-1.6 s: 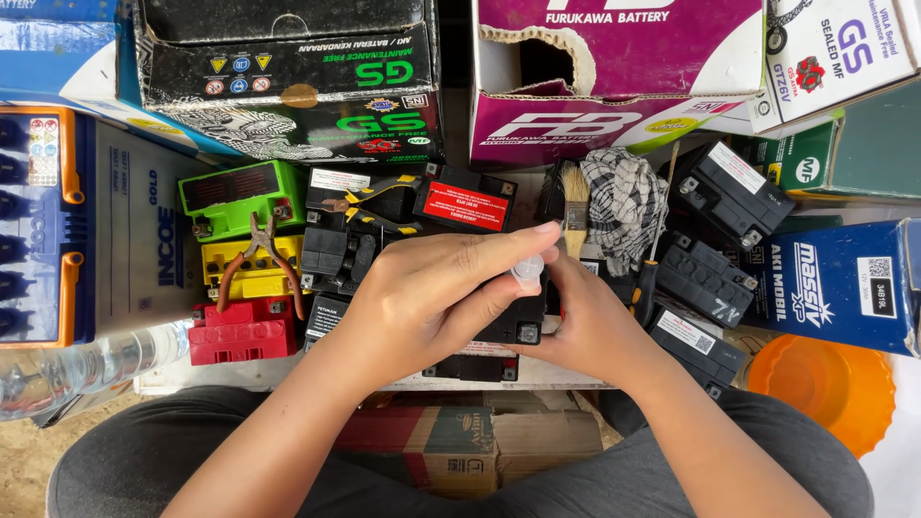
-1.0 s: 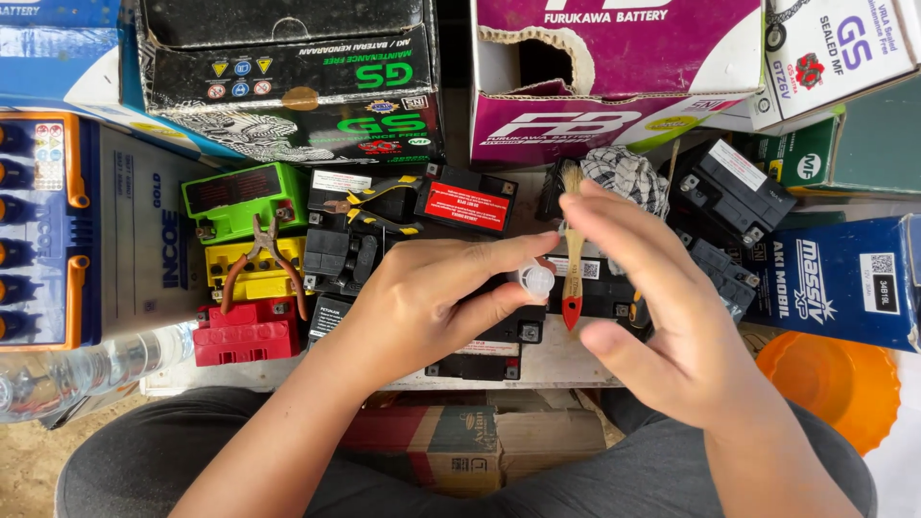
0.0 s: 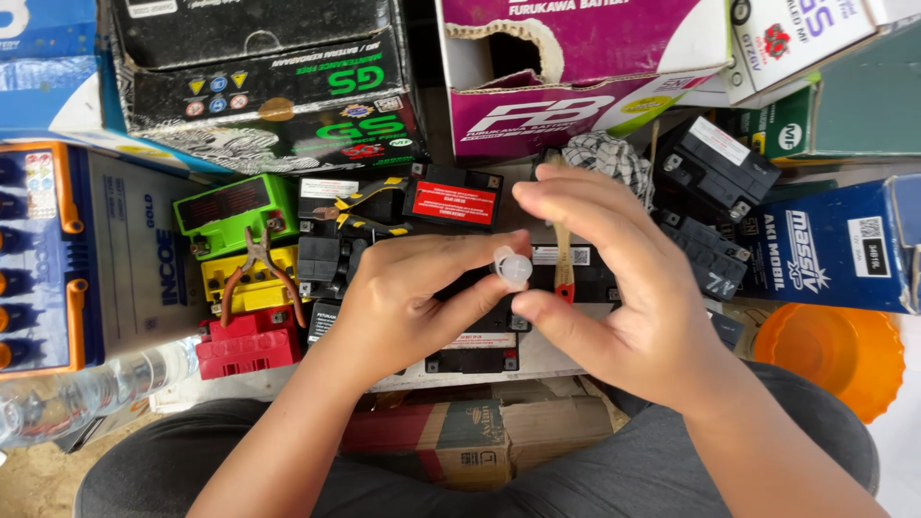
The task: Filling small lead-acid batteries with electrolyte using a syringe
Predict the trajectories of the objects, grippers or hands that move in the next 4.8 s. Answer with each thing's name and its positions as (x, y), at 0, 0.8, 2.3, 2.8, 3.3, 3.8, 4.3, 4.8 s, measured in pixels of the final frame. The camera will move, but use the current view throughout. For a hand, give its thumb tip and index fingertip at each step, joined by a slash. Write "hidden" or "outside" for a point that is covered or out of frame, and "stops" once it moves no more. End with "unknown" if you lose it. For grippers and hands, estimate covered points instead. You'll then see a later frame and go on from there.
clear plastic syringe without needle: (512, 268) (535, 279) (533, 265) (500, 254) (673, 359) outside (855, 355) (825, 338)
left hand: (513, 286)/(521, 247) (524, 286)/(543, 246) (528, 285)/(538, 260) (497, 276)/(472, 240) (659, 386)/(665, 379) outside (828, 364)/(831, 363) (809, 363)/(806, 350)
right hand: (524, 295)/(527, 197) (503, 345)/(514, 240) (504, 342)/(515, 243) (508, 341)/(515, 238) (691, 345)/(700, 338) (882, 390)/(910, 376) (819, 366)/(843, 352) (796, 355)/(811, 336)

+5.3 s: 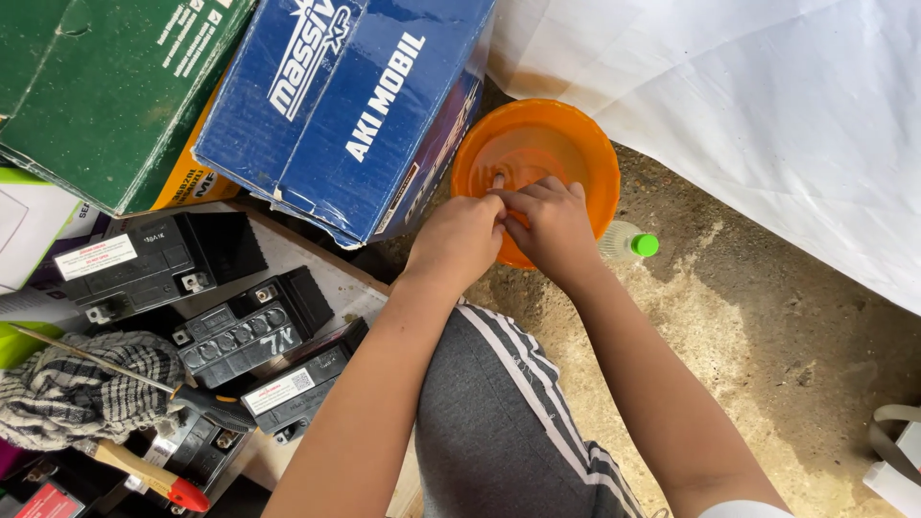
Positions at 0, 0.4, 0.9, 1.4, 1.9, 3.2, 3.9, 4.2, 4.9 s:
clear plastic syringe without needle: (498, 187) (496, 203) (494, 203) (329, 388) outside hidden outside outside outside
left hand: (498, 230)/(490, 228) (498, 236)/(491, 239) (489, 259)/(487, 234) (296, 443)/(272, 408) outside outside outside outside outside
right hand: (506, 218)/(499, 199) (501, 210)/(496, 189) (496, 211)/(495, 192) (308, 417)/(325, 415) outside outside outside outside outside

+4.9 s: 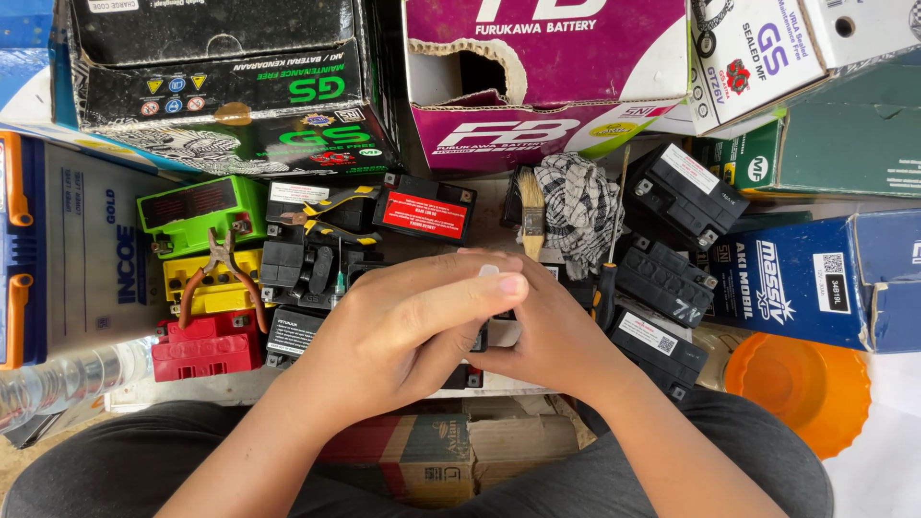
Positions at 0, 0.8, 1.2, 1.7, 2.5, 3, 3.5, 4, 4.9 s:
clear plastic syringe without needle: (492, 291) (489, 296) (487, 293) (482, 280) (490, 286) (492, 286) (487, 293) (437, 268) (477, 288)
left hand: (470, 300)/(513, 286) (473, 312)/(510, 300) (470, 310)/(504, 302) (475, 304)/(492, 286) (478, 303)/(457, 194) (491, 297)/(495, 221) (476, 300)/(493, 265) (460, 287)/(467, 234) (473, 301)/(486, 267)
right hand: (458, 352)/(460, 269) (459, 354)/(455, 258) (459, 353)/(459, 260) (456, 357)/(460, 263) (483, 298)/(463, 260) (486, 286)/(469, 264) (482, 307)/(467, 254) (496, 339)/(498, 221) (507, 313)/(505, 226)

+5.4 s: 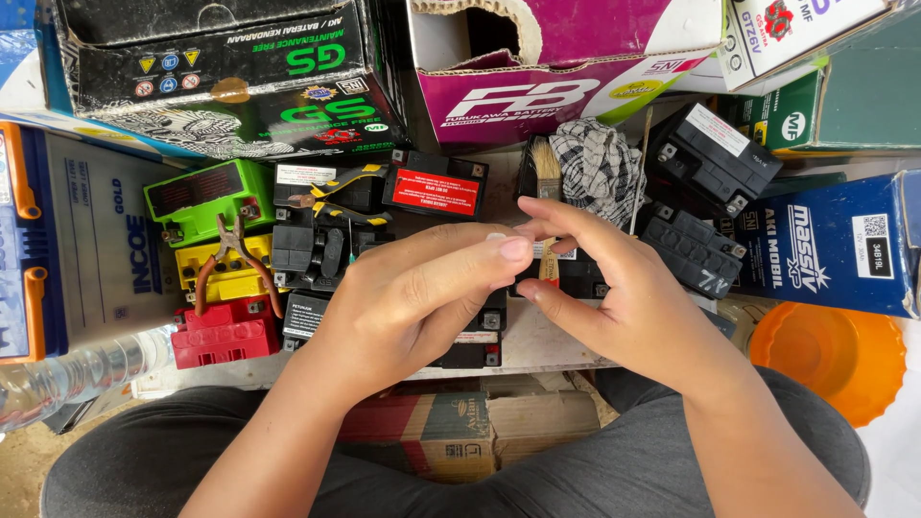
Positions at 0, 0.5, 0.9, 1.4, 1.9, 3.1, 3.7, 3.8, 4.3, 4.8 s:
clear plastic syringe without needle: (498, 245) (503, 249) (499, 260) (493, 274) (500, 267) (504, 268) (506, 266) (471, 253) (762, 436) outside
left hand: (500, 281)/(517, 254) (495, 280)/(524, 261) (498, 286)/(511, 250) (490, 280)/(508, 244) (499, 288)/(478, 204) (507, 281)/(504, 193) (509, 282)/(528, 245) (499, 272)/(506, 228) (682, 371)/(775, 359) outside
right hand: (528, 287)/(519, 200) (527, 288)/(517, 204) (526, 293)/(520, 207) (516, 303)/(512, 219) (544, 254)/(528, 201) (513, 267)/(486, 244) (567, 261)/(567, 189) (583, 277)/(580, 210) outside/(735, 329) (913, 494)/outside

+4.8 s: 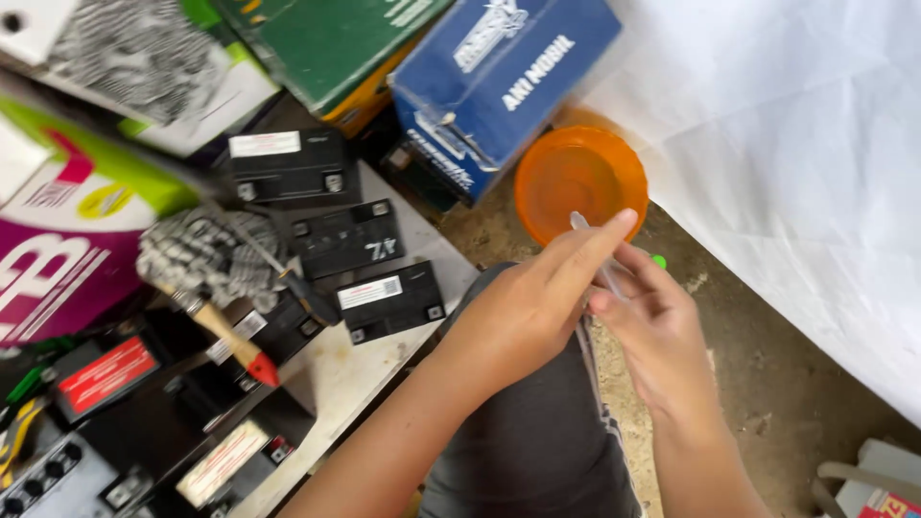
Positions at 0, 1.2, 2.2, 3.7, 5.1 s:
clear plastic syringe without needle: (599, 259) (581, 212) outside outside outside
left hand: (593, 292)/(625, 223) (553, 315)/(553, 277) outside outside outside
right hand: (595, 299)/(608, 241) (569, 230)/(582, 215) outside outside (53, 482)/(9, 487)

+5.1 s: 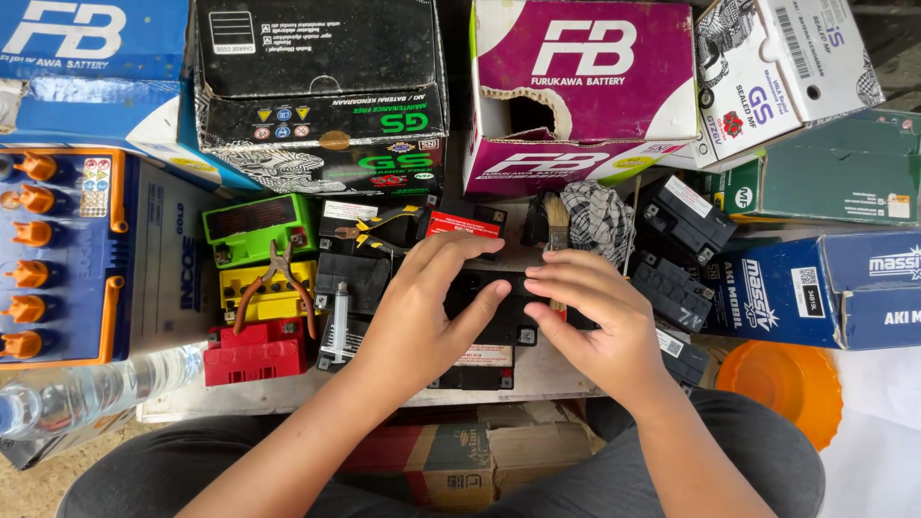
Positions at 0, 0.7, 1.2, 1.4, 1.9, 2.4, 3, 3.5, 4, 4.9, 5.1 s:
black battery cap strip: (532, 269) (513, 278) (513, 284) (513, 284) (513, 284) (513, 284) (513, 284) (513, 284) hidden hidden hidden
left hand: (501, 283)/(499, 246) (500, 287)/(499, 244) (502, 286)/(500, 238) (503, 287)/(501, 237) (495, 282)/(493, 227) (491, 281)/(478, 220) (371, 299)/(383, 244) (365, 271)/(398, 223) (440, 291)/(461, 273) (440, 290)/(455, 273) (447, 283)/(459, 267)
right hand: (528, 301)/(524, 284) (528, 290)/(520, 250) (535, 281)/(522, 245) (533, 283)/(523, 248) (523, 284)/(521, 246) (522, 281)/(523, 237) (549, 257)/(539, 229) (552, 256)/(541, 234) (503, 300)/(495, 272) (478, 289)/(474, 272) (477, 287)/(473, 274)

